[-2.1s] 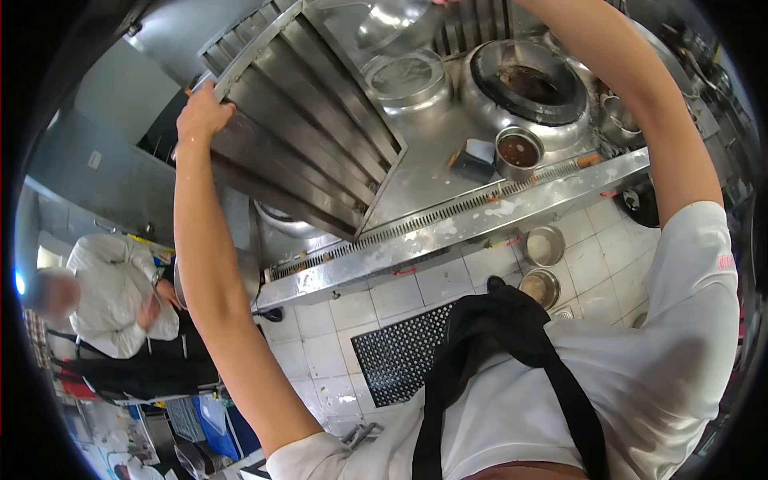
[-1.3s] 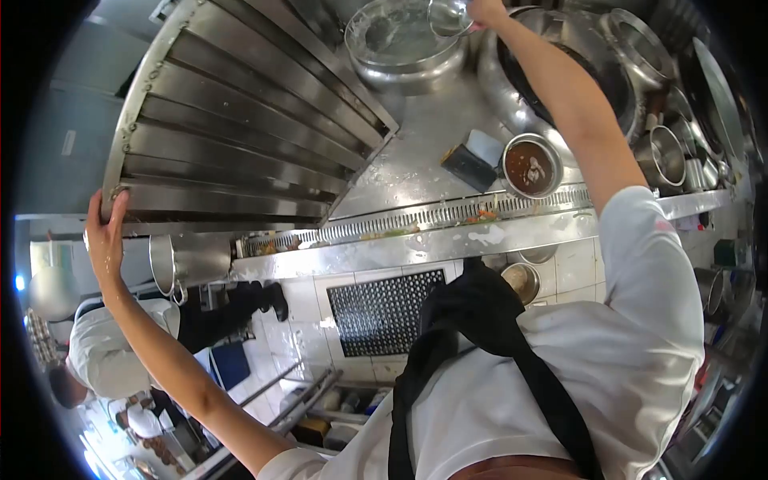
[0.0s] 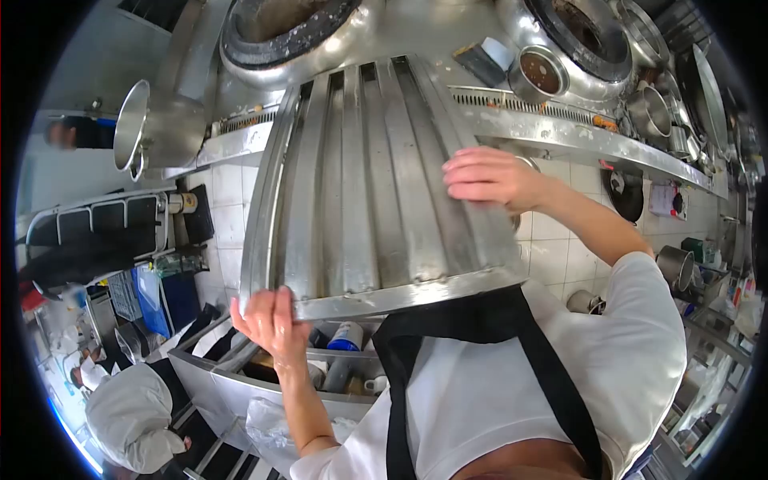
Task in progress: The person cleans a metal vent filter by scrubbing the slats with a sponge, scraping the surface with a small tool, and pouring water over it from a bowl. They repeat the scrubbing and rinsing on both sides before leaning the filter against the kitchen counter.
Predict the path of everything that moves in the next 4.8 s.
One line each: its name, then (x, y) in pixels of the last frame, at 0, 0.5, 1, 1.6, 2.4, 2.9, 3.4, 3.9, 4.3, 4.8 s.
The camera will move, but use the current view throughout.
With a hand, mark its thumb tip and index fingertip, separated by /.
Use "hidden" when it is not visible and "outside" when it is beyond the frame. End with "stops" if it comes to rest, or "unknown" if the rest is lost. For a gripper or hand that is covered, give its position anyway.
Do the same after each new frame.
slatted steel vent filter: (366, 192) (320, 225) (335, 64) outside outside outside outside hidden outside outside
blue-green sponge: (498, 52) (498, 52) (498, 52) (496, 50) (492, 48) (488, 25) (282, 42) (130, 128) (162, 81) hidden
left hand: (294, 304)/(280, 292) (256, 323)/(246, 315) (115, 75)/(145, 79) unknown
right hand: (471, 199)/(455, 187) (398, 311)/(370, 305) (508, 121)/(502, 1) unknown

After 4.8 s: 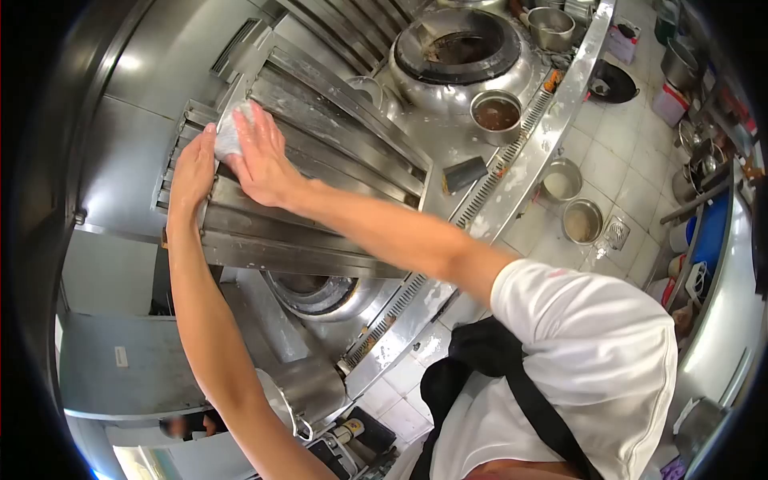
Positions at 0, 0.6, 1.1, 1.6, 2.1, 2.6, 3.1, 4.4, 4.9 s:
slatted steel vent filter: (314, 168) (321, 175) (319, 184) (333, 181) (301, 206) (288, 199) (297, 193) (300, 194) (290, 194)
blue-green sponge: (233, 133) (385, 198) (274, 112) (292, 119) (384, 162) (304, 133) (378, 158) (252, 118) (370, 170)
left hand: (212, 129)/(214, 145) (221, 124)/(222, 139) (231, 102)/(230, 127) (247, 112)/(228, 125) (220, 162)/(203, 182) (229, 155)/(202, 174) (224, 167)/(191, 187) (238, 123)/(205, 156) (235, 131)/(199, 159)
right hand: (243, 166)/(249, 120) (376, 203)/(374, 194) (294, 130)/(293, 98) (305, 146)/(302, 132) (382, 165)/(379, 147) (296, 150)/(291, 119) (359, 162)/(353, 149) (265, 124)/(251, 116) (370, 168)/(351, 167)

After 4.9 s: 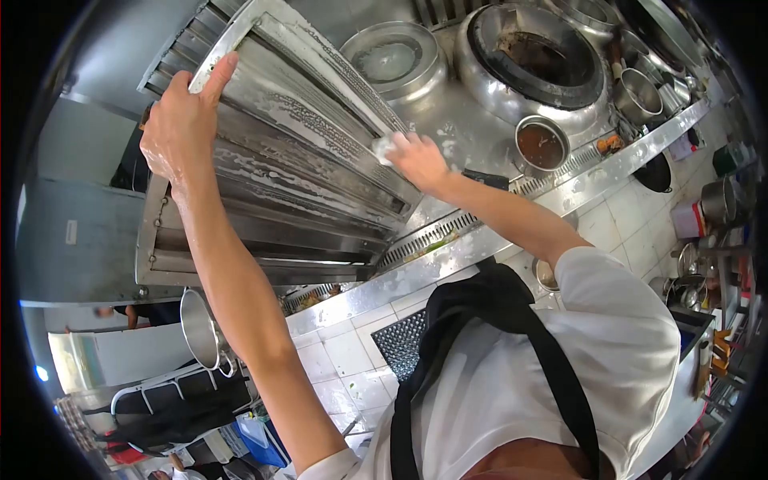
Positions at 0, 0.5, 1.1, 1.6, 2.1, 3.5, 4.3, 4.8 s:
slatted steel vent filter: (282, 162) (288, 168) (292, 167) (279, 148) (286, 147) stops
blue-green sponge: (386, 149) (400, 162) (334, 110) (243, 50) (238, 59) (259, 74) (245, 65) (377, 152)
left hand: (238, 61)/(185, 80) (226, 67)/(172, 86) (204, 86)/(153, 103) (211, 61)/(172, 97) (211, 62)/(174, 95) (211, 73)/(167, 101) stops
right hand: (388, 150)/(367, 139) (405, 165)/(390, 154) (402, 173)/(396, 171) (264, 73)/(239, 57) (265, 77)/(235, 67) (272, 86)/(238, 77) (277, 98)/(258, 79) (378, 161)/(370, 158)

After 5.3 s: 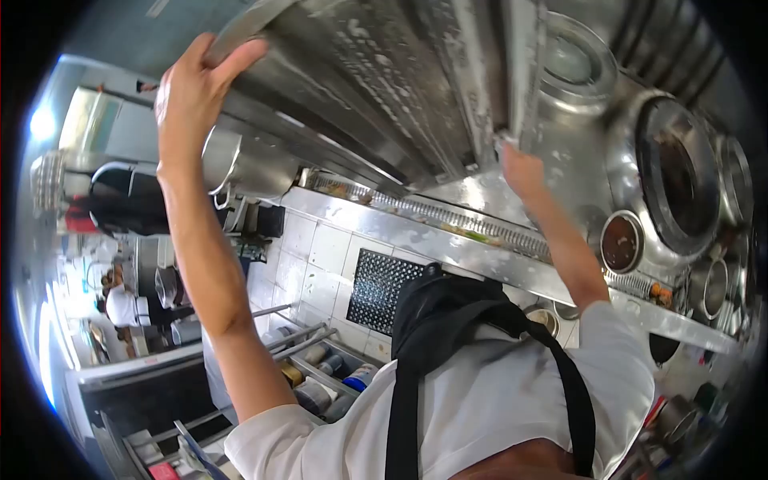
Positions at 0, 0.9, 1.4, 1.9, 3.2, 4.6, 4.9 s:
slatted steel vent filter: (390, 84) (241, 184) (244, 147) (399, 147) (400, 125) (497, 79) (506, 94)
blue-green sponge: (503, 144) (216, 169) (269, 186) (388, 225) (455, 120) (530, 157) (483, 22)
left hand: (259, 45)/(227, 42) (201, 120)/(218, 101) (212, 89)/(220, 52) (283, 35)/(300, 0) outside outside outside
right hand: (506, 159)/(504, 150) (214, 165)/(214, 162) (192, 183)/(187, 172) (387, 232)/(388, 221) (446, 152)/(441, 123) (523, 176)/(530, 164) (470, 71)/(475, 43)

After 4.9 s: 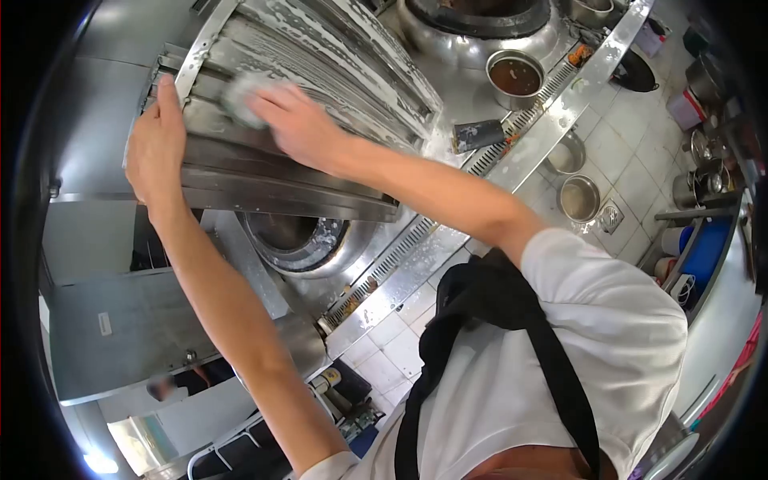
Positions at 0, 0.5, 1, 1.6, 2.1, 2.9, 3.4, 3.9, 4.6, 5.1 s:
slatted steel vent filter: (306, 108) (289, 117) (304, 99) (326, 81) hidden hidden (331, 71) (311, 65) (311, 74) (313, 75)
blue-green sponge: (250, 98) (304, 125) (397, 153) (414, 146) (405, 136) (394, 124) (416, 143) (224, 59) (366, 122) (237, 85)
left hand: (169, 77)/(165, 106) (171, 93)/(163, 125) (200, 60)/(171, 90) (224, 18)/(188, 30) unknown
right hand: (280, 126)/(260, 111) (306, 124)/(291, 116) (404, 159)/(385, 148) (419, 152)/(410, 146) (409, 147)/(400, 141) (403, 139)/(400, 136) (426, 152)/(417, 143) (243, 100)/(226, 65) (386, 157)/(358, 149) (261, 115)/(231, 92)

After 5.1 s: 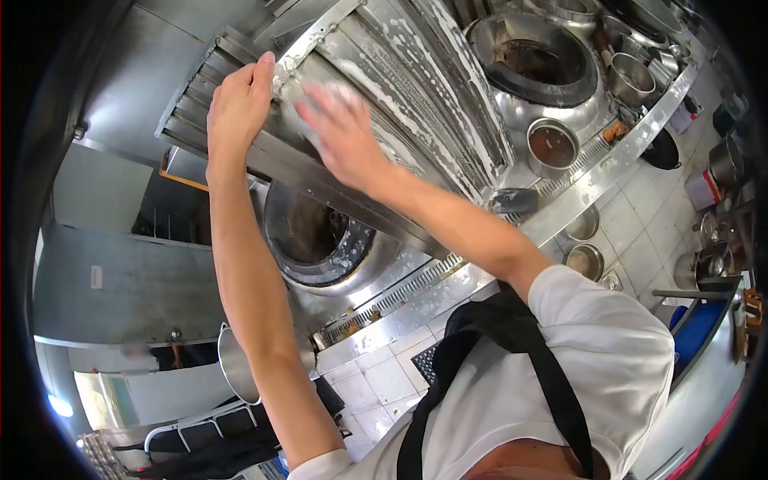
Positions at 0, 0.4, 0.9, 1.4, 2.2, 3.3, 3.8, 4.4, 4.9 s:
slatted steel vent filter: (384, 120) (388, 123) (391, 119) (392, 122) (403, 117) (355, 144) (360, 152) (326, 216) (345, 252)
blue-green sponge: (310, 108) (326, 108) (307, 94) (346, 108) (422, 133) (372, 159) (421, 190) (464, 244) (433, 234)
left hand: (269, 55)/(262, 88) (270, 54)/(269, 76) (273, 56)/(267, 77) (275, 53)/(270, 72) (327, 42)/(286, 40) (256, 86)/(225, 103) (259, 111)/(233, 114) (241, 256)/(242, 255) (302, 320)/(304, 315)
right hand: (325, 143)/(304, 115) (334, 124)/(319, 104) (329, 127)/(313, 111) (348, 118)/(343, 111) (425, 154)/(413, 133) (382, 168)/(382, 163) (420, 187)/(427, 183) (461, 233)/(474, 225) (421, 246)/(437, 227)

